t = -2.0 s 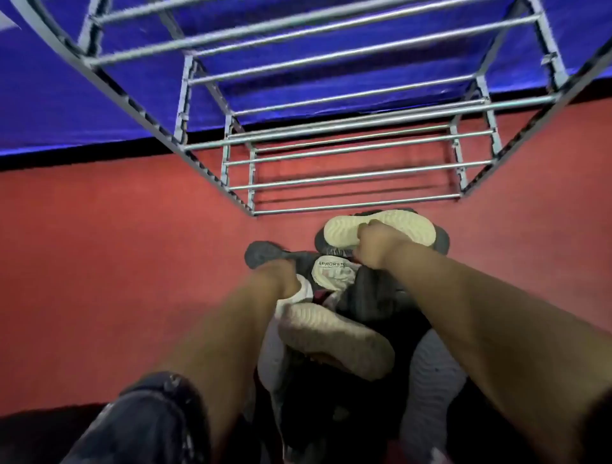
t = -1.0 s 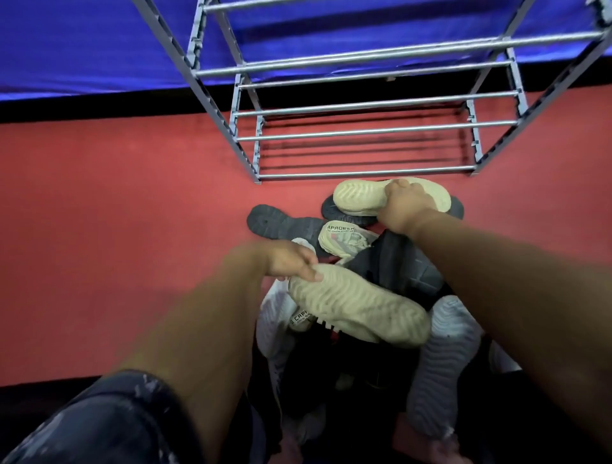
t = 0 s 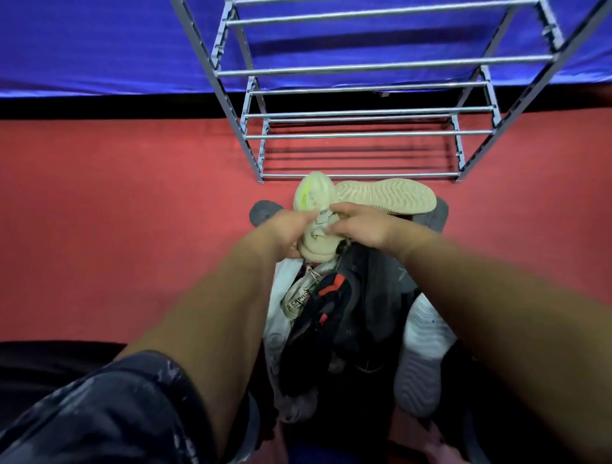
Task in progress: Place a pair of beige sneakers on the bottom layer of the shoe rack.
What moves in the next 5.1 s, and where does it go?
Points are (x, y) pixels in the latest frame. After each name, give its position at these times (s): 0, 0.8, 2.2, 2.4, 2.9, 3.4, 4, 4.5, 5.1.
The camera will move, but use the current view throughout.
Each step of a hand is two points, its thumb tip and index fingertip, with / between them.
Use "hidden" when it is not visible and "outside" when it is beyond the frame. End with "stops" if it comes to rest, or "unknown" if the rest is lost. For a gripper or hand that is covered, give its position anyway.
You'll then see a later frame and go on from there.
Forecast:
beige sneaker with lime accent: (317, 216) (311, 209) (309, 218) (310, 217) (308, 214) (296, 164) (285, 132) (286, 138) (283, 139)
beige sneaker with lime accent: (385, 196) (382, 192) (375, 211) (375, 212) (371, 201) (359, 142) (340, 138) (322, 137) (314, 138)
left hand: (316, 216)/(317, 225) (326, 235)/(300, 215) (326, 256)/(301, 232) (328, 251)/(299, 229) (333, 239)/(290, 218) (314, 175)/(291, 182) (301, 148)/(282, 153) (296, 161)/(275, 159) (289, 168)/(269, 161)
right hand: (327, 232)/(327, 211) (367, 208)/(369, 177) (380, 211)/(419, 202) (384, 216)/(410, 188) (370, 212)/(399, 196) (359, 155)/(370, 172) (343, 152)/(351, 153) (323, 163)/(333, 164) (304, 168)/(315, 163)

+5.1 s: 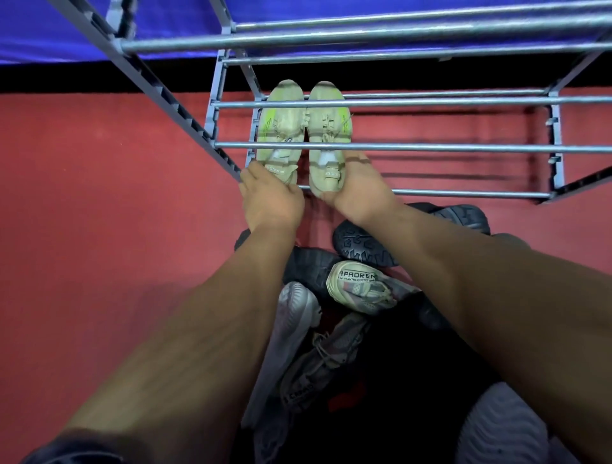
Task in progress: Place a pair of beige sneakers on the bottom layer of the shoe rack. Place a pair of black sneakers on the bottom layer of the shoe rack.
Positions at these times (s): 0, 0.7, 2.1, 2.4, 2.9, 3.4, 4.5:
black sneaker with orange marks: (423, 331) (423, 331) (423, 331) (423, 331) (445, 349) (475, 324) (341, 285)
black sneaker with orange marks: (510, 241) (510, 241) (510, 241) (510, 241) (510, 241) hidden (482, 282)
white sneaker: (283, 344) (283, 344) (293, 345) (308, 349) stops
cream and gray knit sneaker with lettering: (368, 288) (368, 288) (377, 328) (372, 320) (430, 339) stops
black sneaker with red heel tab: (344, 407) (344, 407) (344, 407) (344, 407) outside outside outside
left hand: (289, 183)/(261, 170) (267, 208)/(260, 203) (282, 369)/(282, 333) (304, 393)/(295, 378) (395, 427)/(361, 390) (349, 385)/(327, 371) (324, 332)/(323, 322)
right hand: (311, 188)/(329, 174) (353, 208)/(356, 187) (387, 362)/(406, 318) (401, 322)/(405, 304) (474, 368)/(473, 333) (548, 332)/(518, 320) (433, 354)/(432, 361)

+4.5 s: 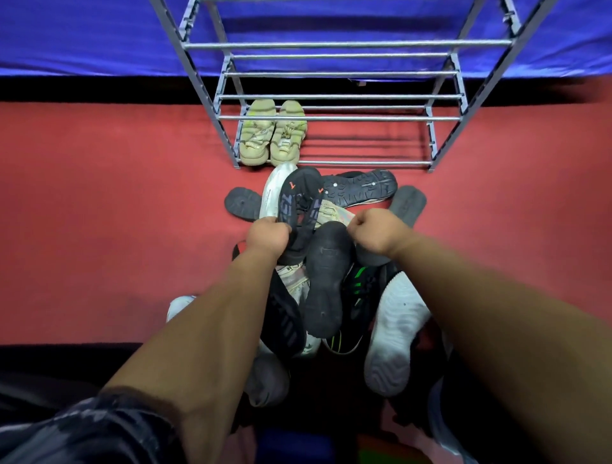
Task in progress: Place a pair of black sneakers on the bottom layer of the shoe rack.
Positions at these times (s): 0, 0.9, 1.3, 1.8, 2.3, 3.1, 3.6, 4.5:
black sneaker with orange marks: (300, 212) (299, 200) (299, 204) (300, 209) (298, 203) (321, 161) (348, 135) (372, 125)
black sneaker with orange marks: (397, 220) (378, 217) (354, 190) (354, 193) (364, 205) (391, 167) (401, 122) (408, 125)
left hand: (288, 232)/(288, 232) (366, 246)/(363, 187) (329, 143)/(326, 170) (290, 191)/(268, 193) (317, 242)/(273, 208) (342, 196)/(317, 198) (359, 161)/(321, 144) (386, 159)/(360, 141)
right hand: (353, 227)/(355, 238) (391, 195)/(394, 198) (383, 176)/(396, 179) (357, 217)/(377, 215) (355, 233)/(387, 223) (384, 178)/(399, 192) (398, 139)/(418, 148) (401, 147)/(425, 144)

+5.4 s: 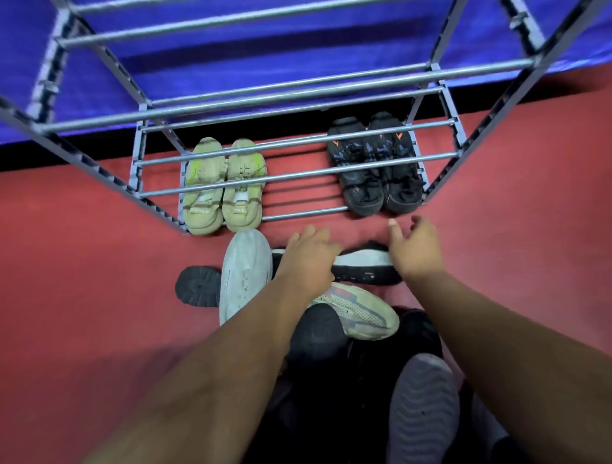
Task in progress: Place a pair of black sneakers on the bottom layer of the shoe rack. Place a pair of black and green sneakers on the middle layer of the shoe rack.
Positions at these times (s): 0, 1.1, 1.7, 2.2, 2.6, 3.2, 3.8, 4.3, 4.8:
black and green sneaker: (349, 264) (270, 387) (282, 447) (282, 447) (282, 447) (282, 447) (282, 447) (262, 387) (258, 355)
black and green sneaker: (363, 400) (363, 400) (363, 400) (370, 392) (370, 393) (407, 417) (327, 291) (221, 310) (217, 301)
white sneaker: (423, 411) (423, 411) (408, 427) (441, 386) (448, 365) stops
left hand: (330, 270)/(336, 253) (268, 346)/(246, 344) (349, 420)/(348, 399) (346, 422)/(348, 367) (350, 419)/(346, 369) (401, 416)/(367, 372) (333, 322)/(319, 301) (203, 319)/(207, 310) (238, 332)/(194, 326)
right hand: (394, 224)/(408, 225) (368, 342)/(371, 348) (396, 401)/(410, 350) (440, 325)/(436, 300) (383, 388)/(385, 405) (434, 358)/(434, 365) (345, 288)/(330, 307) (273, 344)/(300, 320) (256, 371)/(304, 297)

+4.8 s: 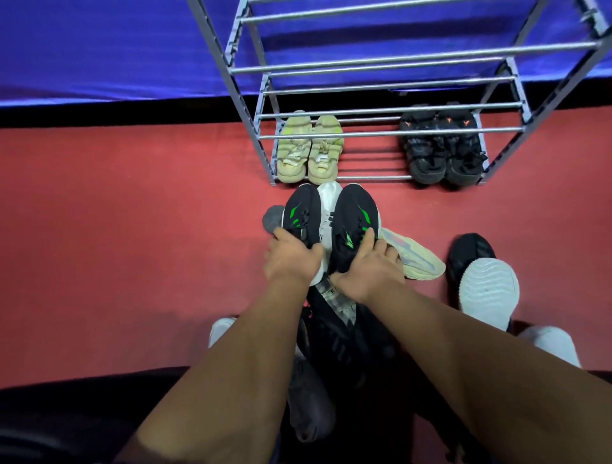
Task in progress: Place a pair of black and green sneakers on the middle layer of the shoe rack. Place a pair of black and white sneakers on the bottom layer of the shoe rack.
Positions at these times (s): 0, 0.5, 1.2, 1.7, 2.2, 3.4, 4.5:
black and green sneaker: (354, 230) (357, 231) (364, 130) (345, 80) (330, 83) (325, 98) (325, 98)
black and green sneaker: (302, 225) (296, 225) (289, 138) (290, 94) (286, 87) (281, 97) (281, 97)
black and white patterned sneaker: (274, 219) (274, 219) (274, 219) (274, 219) (274, 219) (274, 219) (313, 236)
white sneaker: (328, 210) (328, 210) (328, 210) (328, 210) (328, 210) (322, 219) (363, 209)
cream and gray knit sneaker with lettering: (411, 255) (411, 255) (411, 255) (411, 255) (411, 255) (374, 243) (427, 252)
left hand: (319, 245)/(283, 239) (316, 253)/(280, 244) (311, 177)/(271, 164) (308, 123)/(277, 114) (300, 113)/(264, 99) (329, 237)/(294, 230) (322, 252)/(300, 233)
right hand: (331, 273)/(373, 228) (347, 264)/(375, 239) (360, 176)/(374, 149) (339, 118)/(361, 95) (323, 131)/(353, 91) (354, 236)/(372, 228) (441, 227)/(449, 234)

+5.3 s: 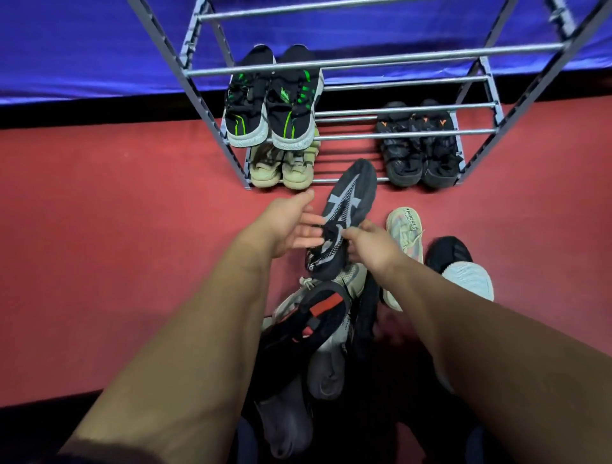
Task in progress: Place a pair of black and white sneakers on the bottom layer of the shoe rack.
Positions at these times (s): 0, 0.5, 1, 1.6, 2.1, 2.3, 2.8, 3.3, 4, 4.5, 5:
black and white patterned sneaker: (341, 218) (347, 219) (293, 229) (296, 226) (304, 228) (307, 228) (315, 232) (346, 194) (406, 82) (415, 70) (430, 79)
black and white patterned sneaker: (365, 311) (365, 311) (367, 312) (403, 264) (374, 245) (375, 244) (377, 247) (415, 198) (453, 98) (448, 89) (456, 92)
left hand: (314, 191)/(315, 212) (325, 249)/(328, 248) (328, 295)/(299, 282) (289, 266)/(280, 272) (294, 243)/(290, 253) (305, 245)/(296, 251) (332, 238)/(320, 242) (363, 196)/(343, 199) (436, 119)/(382, 112) (435, 104)/(394, 96) (446, 129)/(418, 90)
right hand: (340, 231)/(340, 232) (356, 221)/(348, 238) (386, 293)/(384, 273) (424, 237)/(415, 224) (378, 258)/(393, 251) (366, 267)/(391, 247) (372, 276)/(395, 273) (424, 206)/(458, 222) (481, 117)/(503, 127) (465, 94)/(489, 94) (467, 103)/(496, 89)

